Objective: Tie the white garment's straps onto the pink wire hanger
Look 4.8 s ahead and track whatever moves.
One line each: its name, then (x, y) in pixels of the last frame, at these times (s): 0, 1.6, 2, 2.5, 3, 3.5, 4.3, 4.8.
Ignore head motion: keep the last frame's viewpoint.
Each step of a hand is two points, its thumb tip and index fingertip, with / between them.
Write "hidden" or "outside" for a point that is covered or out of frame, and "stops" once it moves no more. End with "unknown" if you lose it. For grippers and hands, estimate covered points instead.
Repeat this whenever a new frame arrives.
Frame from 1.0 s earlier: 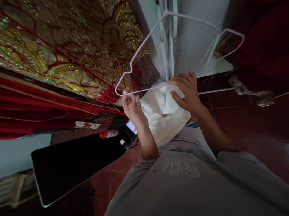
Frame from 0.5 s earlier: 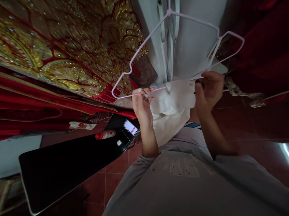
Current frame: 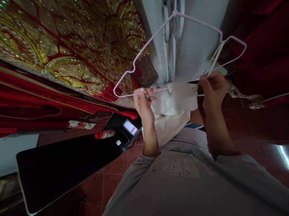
pink wire hanger: (177, 54) (183, 51) (180, 52) (185, 51) (185, 52) (185, 52) (182, 53) (181, 53)
white strappy garment: (172, 110) (181, 106) (171, 111) (167, 111) (169, 113) (168, 112) (179, 105) (176, 105)
left hand: (141, 89)/(144, 93) (145, 87)/(146, 92) (144, 87)/(145, 89) (121, 93)/(120, 91) (144, 80)/(137, 73) (124, 82)/(127, 81) (129, 87)/(138, 92) (127, 85)/(137, 92)
right hand: (201, 77)/(203, 81) (269, 52)/(247, 42) (182, 89)/(178, 86) (186, 88)/(184, 81) (181, 91)/(179, 84) (183, 87)/(181, 83) (250, 43)/(255, 31) (224, 44)/(226, 39)

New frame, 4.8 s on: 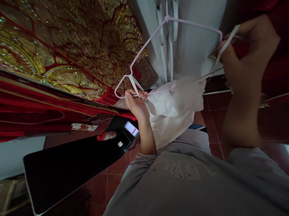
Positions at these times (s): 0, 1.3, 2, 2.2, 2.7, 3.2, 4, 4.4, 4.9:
pink wire hanger: (176, 56) (176, 56) (172, 56) (173, 56) (169, 59) (168, 61) (166, 61) (167, 60) (179, 54)
white strappy garment: (173, 108) (165, 118) (163, 115) (169, 114) (171, 113) (171, 116) (170, 114) (170, 111) (172, 108)
left hand: (124, 90)/(134, 95) (134, 93)/(139, 90) (132, 97)/(127, 92) (142, 95)/(145, 96) (140, 93)/(142, 95) (134, 89)/(138, 94) (134, 85)/(136, 91) (133, 84)/(138, 90) (143, 83)/(145, 89)
right hand: (220, 46)/(222, 40) (172, 95)/(167, 87) (168, 97)/(164, 87) (172, 97)/(166, 89) (205, 86)/(211, 80) (203, 84)/(205, 85) (210, 81)/(212, 81) (233, 42)/(251, 8) (210, 80)/(212, 71)

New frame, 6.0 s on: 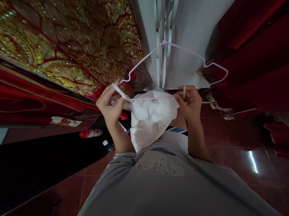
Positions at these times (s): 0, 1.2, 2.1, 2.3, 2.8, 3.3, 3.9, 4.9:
white strappy garment: (153, 116) (160, 111) (153, 114) (154, 114) (149, 115) (157, 114) (158, 114) (159, 111)
left hand: (130, 96)/(119, 84) (130, 89)/(128, 90) (135, 92)/(133, 91) (136, 94)/(140, 95) (106, 90)/(102, 84) (122, 90)/(133, 95) (125, 90)/(133, 95) (126, 88)/(133, 96)

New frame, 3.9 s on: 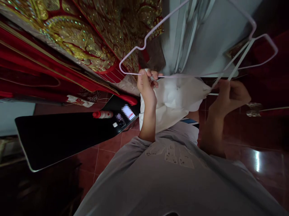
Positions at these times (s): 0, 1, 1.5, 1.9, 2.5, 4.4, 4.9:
pink wire hanger: (201, 40) (199, 37) (198, 36) (201, 36) (204, 34) (201, 37) (206, 35)
white strappy garment: (175, 101) (178, 97) (169, 102) (166, 101) (165, 101) (171, 101) (169, 101)
left hand: (140, 69)/(149, 76) (142, 66)/(149, 77) (145, 69)/(152, 78) (136, 79)/(137, 75) (142, 62)/(134, 59) (143, 66)/(150, 70) (149, 72)/(147, 70)
right hand: (225, 84)/(219, 84) outside (188, 80)/(199, 55) (194, 75)/(195, 63) (197, 75)/(194, 72) unknown

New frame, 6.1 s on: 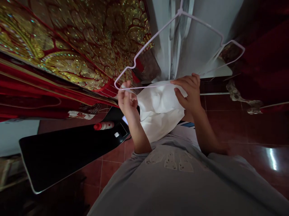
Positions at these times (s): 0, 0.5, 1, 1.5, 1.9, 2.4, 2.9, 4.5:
pink wire hanger: (181, 52) (179, 53) (184, 52) (187, 51) (183, 51) (187, 48) (188, 47) (188, 51)
white strappy garment: (160, 109) (168, 108) (169, 107) (172, 107) (164, 109) (161, 109) (160, 111) (168, 108)
left hand: (127, 90)/(127, 85) (134, 87)/(143, 93) (137, 84)/(146, 92) (138, 85)/(145, 92) (138, 86)/(146, 89) (123, 96)/(121, 93) (143, 81)/(133, 73) (142, 81)/(144, 84)
right hand: (175, 89)/(170, 83) (209, 78)/(215, 70) (224, 54)/(241, 23) (283, 66)/(265, 63) (172, 91)/(175, 87) (176, 90)/(178, 84) (178, 92)/(180, 87) (197, 80)/(193, 72)

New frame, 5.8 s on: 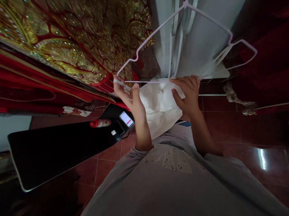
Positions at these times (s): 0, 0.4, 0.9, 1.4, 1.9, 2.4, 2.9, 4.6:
pink wire hanger: (186, 46) (182, 49) (178, 47) (180, 48) (181, 48) (188, 45) (189, 48) (185, 47)
white strappy garment: (161, 107) (166, 107) (167, 106) (175, 104) (166, 107) (160, 107) (161, 110) (164, 106)
left hand: (133, 84)/(116, 77) (143, 81)/(148, 87) (140, 77)/(145, 84) (142, 78)/(146, 84) (149, 82)/(149, 83) (122, 88)/(116, 84) (140, 73)/(128, 65) (146, 81)/(143, 82)
right hand: (173, 91)/(168, 82) (180, 91)/(177, 84) (204, 79)/(202, 72) (281, 53)/outside (173, 88)/(173, 83) (180, 86)/(180, 83) (177, 88)/(181, 88) (207, 71)/(212, 63)

